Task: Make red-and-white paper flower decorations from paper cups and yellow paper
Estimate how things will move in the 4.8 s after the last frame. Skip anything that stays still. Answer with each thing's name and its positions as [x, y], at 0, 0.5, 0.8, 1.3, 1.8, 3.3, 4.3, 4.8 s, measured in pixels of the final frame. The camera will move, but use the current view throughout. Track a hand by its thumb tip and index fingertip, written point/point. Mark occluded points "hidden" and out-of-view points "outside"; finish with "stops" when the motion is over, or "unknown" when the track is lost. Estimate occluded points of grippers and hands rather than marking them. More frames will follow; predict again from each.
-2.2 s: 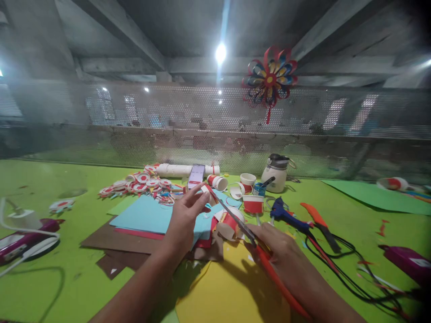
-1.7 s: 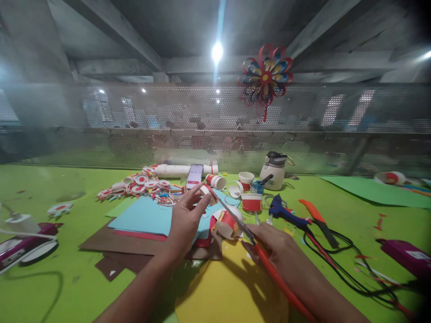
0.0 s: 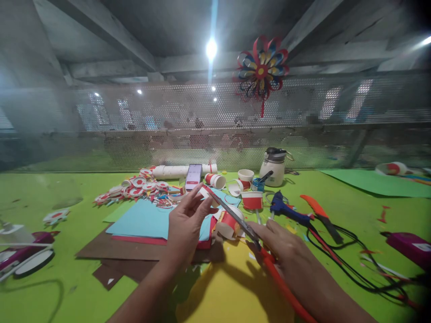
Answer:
small red-and-white paper cup piece: [205, 191] [206, 193] [205, 192] [206, 193] [206, 193] [195, 187] [203, 191] [204, 191]
left hand: [211, 198]/[203, 182] [213, 198]/[203, 183] [211, 198]/[203, 182] [212, 198]/[203, 182] [211, 198]/[203, 183] [198, 191]/[191, 179] [208, 196]/[200, 181] [210, 198]/[201, 181]
right hand: [262, 247]/[243, 227] [258, 248]/[240, 228] [262, 250]/[242, 227] [260, 248]/[240, 226] [254, 247]/[248, 251] [258, 249]/[242, 229] stops

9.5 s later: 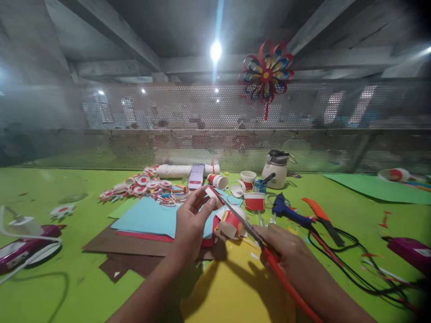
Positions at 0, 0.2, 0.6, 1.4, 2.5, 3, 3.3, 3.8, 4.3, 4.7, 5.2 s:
left hand: [214, 198]/[208, 184] [214, 197]/[209, 183] [216, 198]/[210, 184] [214, 196]/[211, 189] [212, 196]/[210, 189] [214, 198]/[210, 189] [212, 196]/[207, 189] [216, 199]/[211, 192] stops
right hand: [266, 248]/[245, 231] [264, 248]/[244, 230] [262, 250]/[243, 232] [262, 250]/[242, 233] [261, 249]/[242, 235] [259, 249]/[242, 237] [261, 248]/[245, 244] [260, 250]/[247, 246] [261, 250]/[245, 244] [257, 250]/[243, 242] [259, 249]/[247, 247]

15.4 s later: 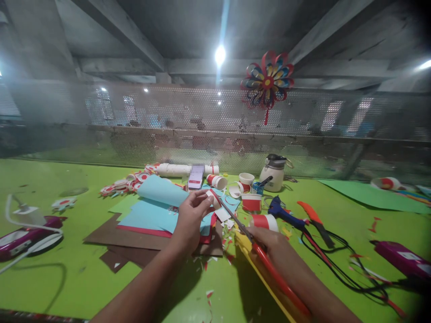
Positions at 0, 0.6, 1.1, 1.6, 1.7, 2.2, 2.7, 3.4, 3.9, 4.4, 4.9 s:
right hand: [249, 240]/[240, 246] [256, 248]/[241, 244] stops

